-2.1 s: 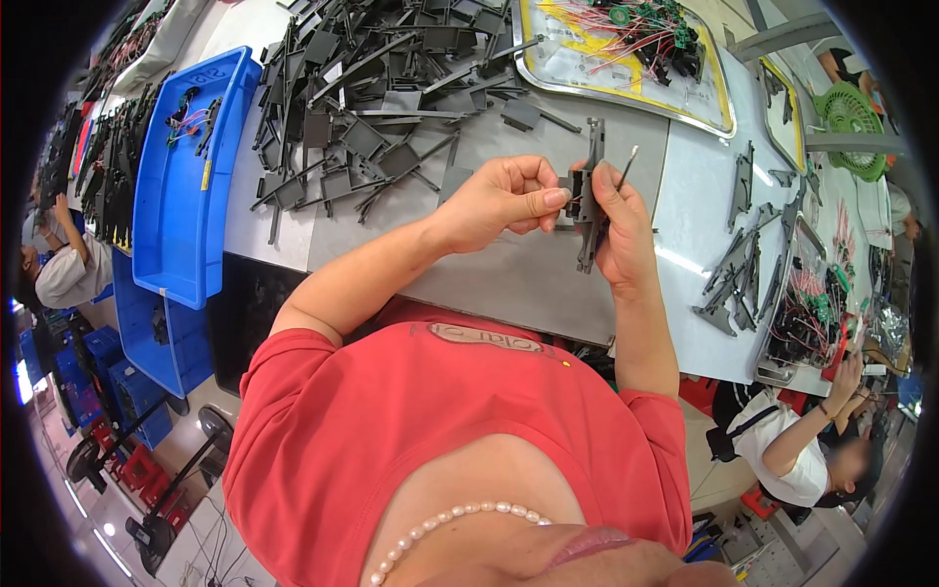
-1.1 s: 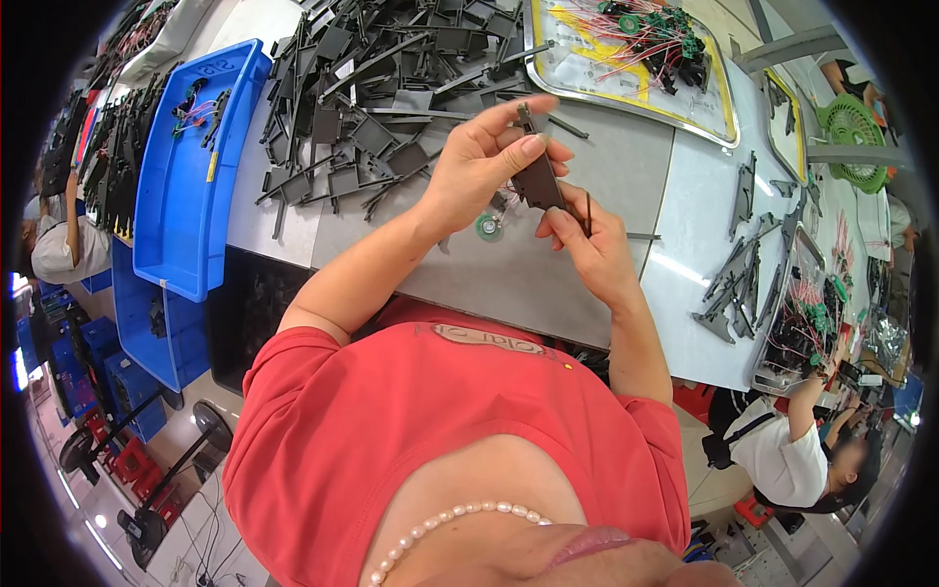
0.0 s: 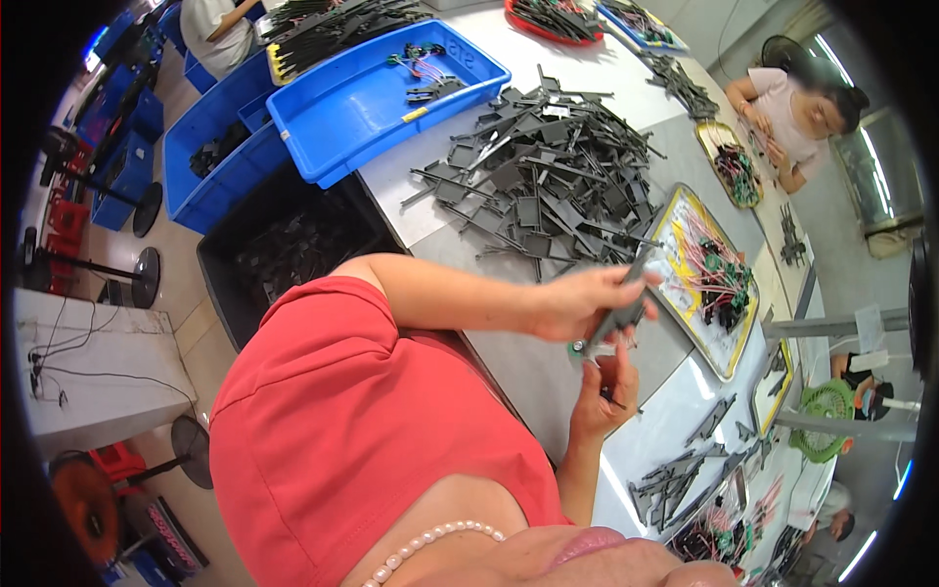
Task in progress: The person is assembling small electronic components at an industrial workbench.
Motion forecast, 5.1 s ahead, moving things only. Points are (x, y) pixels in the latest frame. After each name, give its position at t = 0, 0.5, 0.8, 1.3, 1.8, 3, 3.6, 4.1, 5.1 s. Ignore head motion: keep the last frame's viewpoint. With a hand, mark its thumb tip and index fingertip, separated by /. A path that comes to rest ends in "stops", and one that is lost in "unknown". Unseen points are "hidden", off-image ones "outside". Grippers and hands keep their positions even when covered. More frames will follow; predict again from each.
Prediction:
assembled dark grey plastic housing with wiring: (622, 305) outside (449, 64) (447, 87) stops
blue-handled screwdriver: (612, 399) (636, 391) (636, 386) (635, 381) (608, 373) hidden (647, 375) (630, 385) (633, 369)
dark grey plastic housing half with long rod: hidden hidden hidden hidden (611, 128) (615, 290) (624, 292) (618, 304) (596, 350)
small green circuit board with red and white wires: hidden hidden hidden hidden hidden (724, 299) (650, 311) (610, 352) (608, 358)
left hand: (638, 285)/(656, 280) outside (473, 71)/(471, 58) (560, 129)/(558, 110) (616, 107)/(616, 127) (619, 284)/(620, 223) (627, 276)/(641, 284) (626, 293)/(639, 304) (607, 352)/(606, 355)
right hand: (593, 360)/(614, 343) (636, 352)/(638, 341) (637, 347)/(637, 337) (623, 347)/(624, 337) (599, 345)/(601, 336) (717, 298)/(729, 304) (664, 328)/(665, 322) (605, 359)/(607, 358) (633, 334)/(625, 328)

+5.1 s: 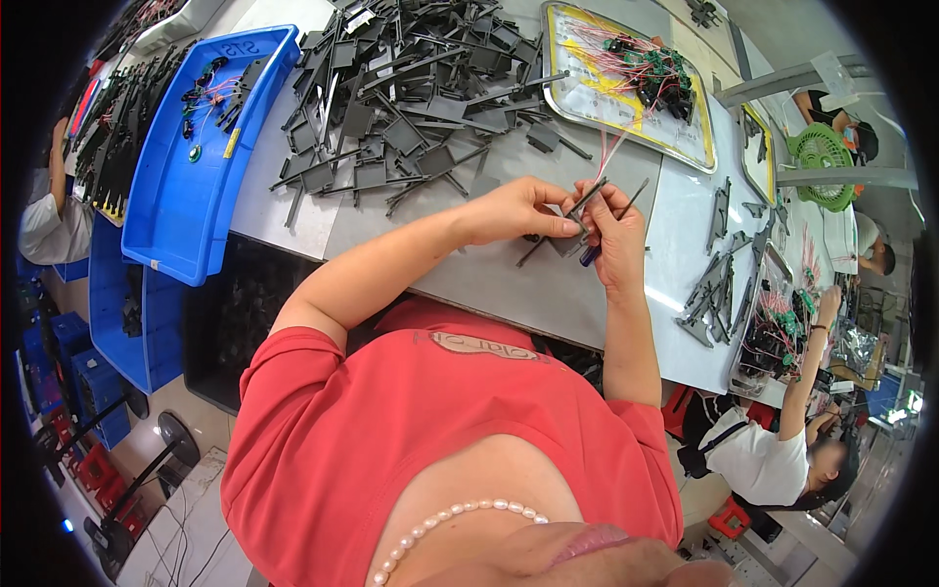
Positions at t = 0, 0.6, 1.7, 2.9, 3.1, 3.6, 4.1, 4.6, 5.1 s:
blue-handled screwdriver: (615, 222) (671, 234) (653, 224) (660, 234) (643, 236) (658, 226) (643, 235) stops
dark grey plastic housing half with long rod: (565, 226) (564, 226) (492, 99) (569, 186) (564, 213) (563, 224) (554, 238) (545, 244) (545, 239)
small green circuit board with red and white wires: (582, 227) (555, 250) (548, 259) (538, 263) stops
left hand: (577, 224)/(578, 226) (578, 218)/(574, 221) (500, 91)/(508, 75) (575, 151)/(597, 180) (584, 179)/(601, 198) (591, 189)/(608, 202) (600, 204)/(609, 221) (595, 208)/(602, 231) (595, 205)/(600, 226)
right hand: (592, 187)/(581, 184) (666, 189)/(659, 178) (632, 190)/(654, 167) (614, 222)/(608, 213) (599, 217)/(593, 201) (628, 200)/(616, 181) (625, 213)/(613, 195) (623, 219)/(603, 200) (612, 213)/(602, 192)

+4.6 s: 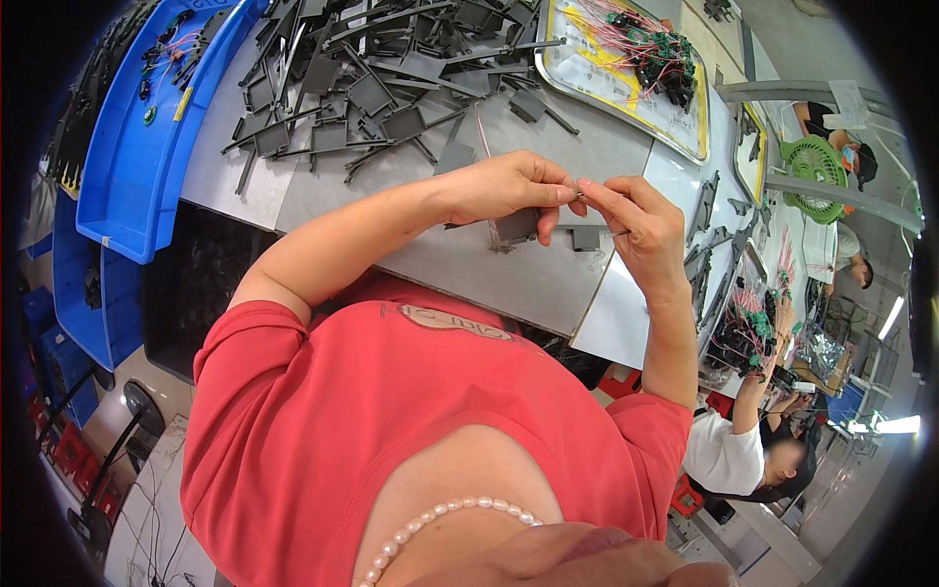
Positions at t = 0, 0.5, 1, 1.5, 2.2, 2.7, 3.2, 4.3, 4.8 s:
blue-handled screwdriver: (627, 230) (631, 226) (633, 223) (628, 211) (636, 222) (628, 216) (600, 225) (579, 195) (580, 195)
dark grey plastic housing half with long rod: (518, 223) (519, 218) (518, 215) (525, 213) (523, 215) (546, 190) (552, 181) stops
left hand: (579, 191)/(582, 215) (580, 189)/(581, 210) (578, 185)/(579, 205) (572, 188)/(578, 196) (577, 188)/(583, 208) (574, 194)/(578, 193) (568, 183)/(577, 179) (563, 177)/(561, 179) (560, 176)/(558, 179)
right hand: (606, 205)/(587, 183) (596, 198)/(588, 175) (592, 191)/(590, 176) (593, 178)/(585, 172) (595, 192)/(590, 181) (607, 179)/(590, 179) (614, 175)/(588, 151) (576, 191)/(578, 152) (574, 193)/(575, 153)

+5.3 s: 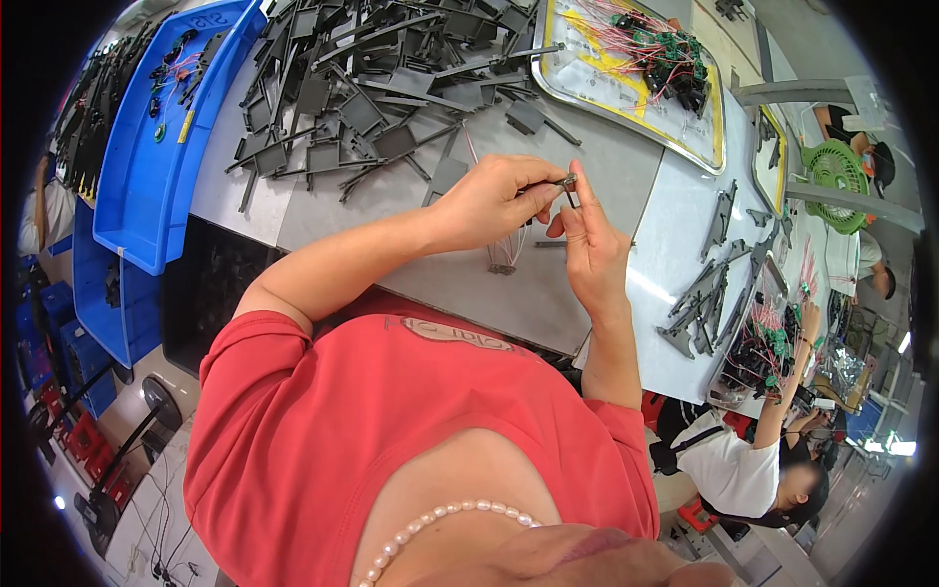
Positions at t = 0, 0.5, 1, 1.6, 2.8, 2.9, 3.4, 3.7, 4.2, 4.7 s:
blue-handled screwdriver: (575, 210) (572, 209) (602, 216) (623, 221) (618, 222) stops
dark grey plastic housing half with long rod: (549, 186) (549, 188) (520, 235) (551, 241) (545, 238) (544, 238) (545, 233) stops
left hand: (552, 191)/(557, 193) (553, 194)/(560, 192) (560, 213)/(561, 203) (570, 229)/(561, 242) (570, 213)/(585, 227) (569, 215)/(585, 223) (568, 209)/(584, 215) (567, 202)/(583, 214) (566, 197)/(583, 204) (565, 200)/(583, 206)
right hand: (568, 210)/(578, 163) (565, 213)/(578, 159) (578, 200)/(572, 193) (618, 200)/(604, 189) (609, 198)/(597, 185) (608, 198)/(596, 185) (604, 196)/(598, 172) (602, 196)/(601, 169) (601, 196)/(597, 174) (594, 199)/(587, 181)

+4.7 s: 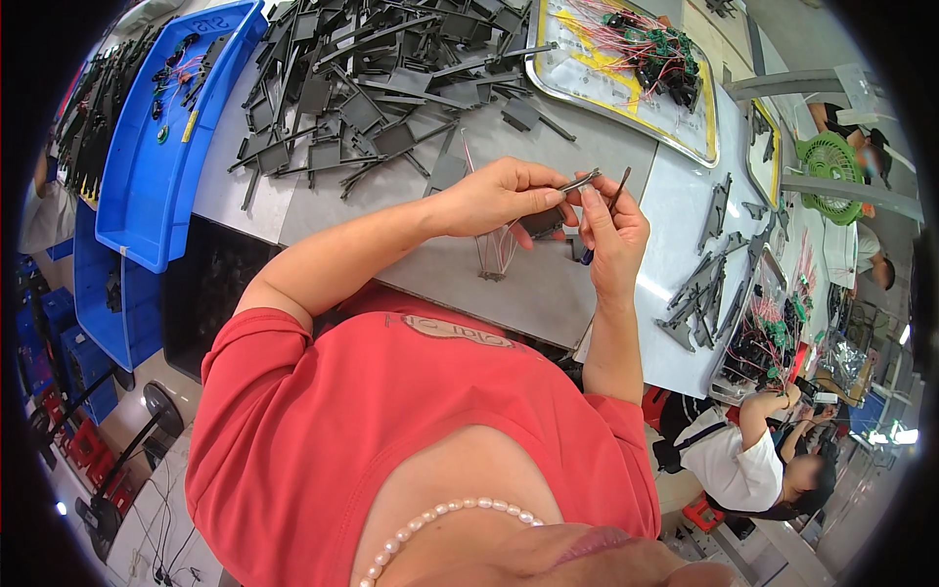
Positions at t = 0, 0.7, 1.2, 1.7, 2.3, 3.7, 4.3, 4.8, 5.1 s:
blue-handled screwdriver: (607, 214) (601, 214) (596, 215) (591, 214) stops
left hand: (561, 193)/(579, 199) (558, 208)/(579, 198) (555, 207)/(576, 197) (554, 205)/(575, 200) (545, 211)/(571, 202) (534, 212)/(572, 198) (537, 209)/(569, 197) (541, 206)/(573, 194) (538, 201)/(569, 182)
right hand: (589, 191)/(583, 175) (574, 196)/(577, 181) (568, 200)/(572, 179) (560, 198)/(568, 182) (555, 198)/(566, 179) (558, 197)/(565, 170) stops

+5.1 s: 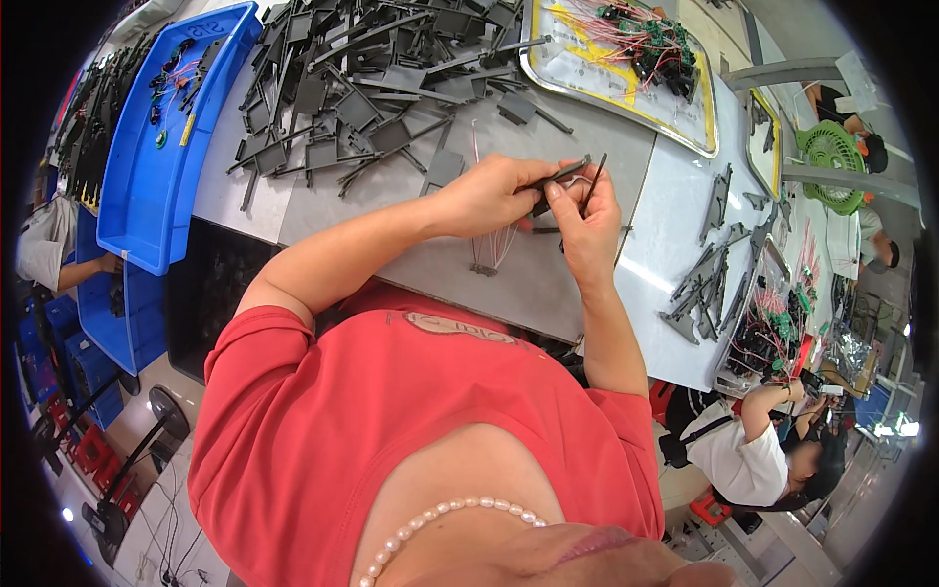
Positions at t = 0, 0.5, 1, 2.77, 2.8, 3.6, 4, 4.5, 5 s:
blue-handled screwdriver: (584, 204) (591, 207) (606, 199) (652, 225) (650, 223) (656, 220) (653, 229) (643, 227) (631, 223)
dark grey plastic housing half with long rod: (543, 198) (545, 202) (542, 206) (611, 147) (609, 144) (570, 148) (557, 197) (537, 231) (518, 233)
small green circuit board with red and white wires: (484, 267) (487, 269) (482, 270) (544, 274) (547, 274) (581, 173) (513, 238) (484, 252) (468, 260)
left hand: (536, 196)/(566, 175) (541, 201)/(576, 173) (534, 209)/(567, 188) (520, 286)/(525, 284) (520, 310)/(525, 307) (582, 183)/(578, 185) (570, 191)/(591, 172) (568, 215)/(586, 208) (569, 220)/(576, 233)
right hand: (551, 185)/(565, 165) (563, 188)/(568, 160) (584, 172)/(593, 151) (657, 193)/(641, 185) (660, 192)/(642, 184) (650, 187)/(649, 156) (623, 203)/(616, 194) (612, 201)/(608, 198) (587, 214)/(585, 207)

